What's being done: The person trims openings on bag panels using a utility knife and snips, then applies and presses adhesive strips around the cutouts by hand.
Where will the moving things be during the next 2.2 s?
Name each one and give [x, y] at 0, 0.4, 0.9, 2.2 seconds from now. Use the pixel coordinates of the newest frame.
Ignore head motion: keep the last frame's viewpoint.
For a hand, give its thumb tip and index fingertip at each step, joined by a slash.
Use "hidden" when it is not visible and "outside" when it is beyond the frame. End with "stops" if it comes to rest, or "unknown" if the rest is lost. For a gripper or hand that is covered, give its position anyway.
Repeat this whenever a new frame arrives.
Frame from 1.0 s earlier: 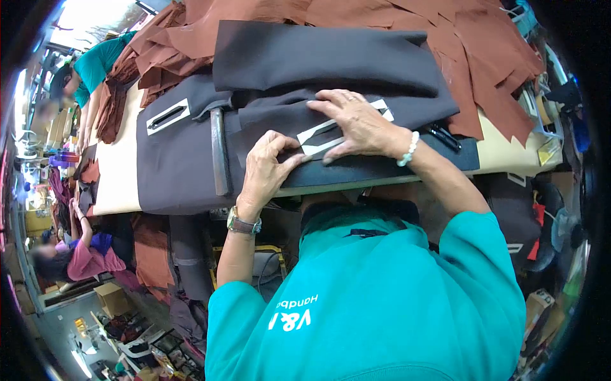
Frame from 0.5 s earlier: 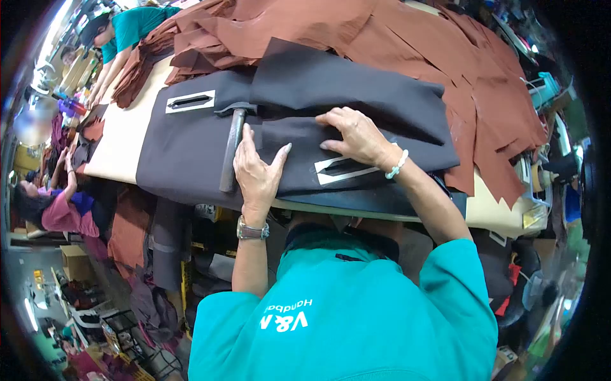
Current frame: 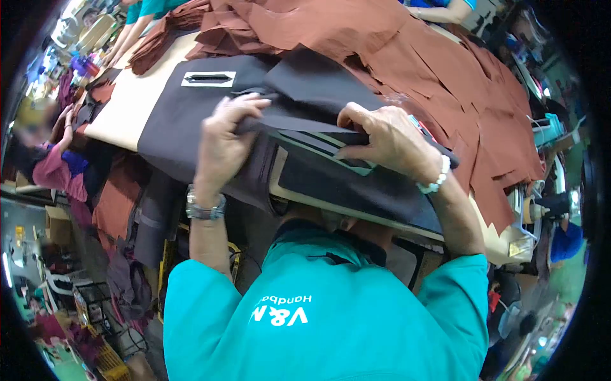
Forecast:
dark grey fabric bag panel with white-framed slot: [329, 114] [240, 175] [154, 188] [218, 122]
left hand: [263, 123]/[260, 117] [145, 253]/[139, 245] [80, 138]/[77, 127] [166, 82]/[160, 75]
right hand: [342, 151]/[349, 125] [267, 231]/[256, 224] [216, 165]/[202, 142] [266, 79]/[276, 59]

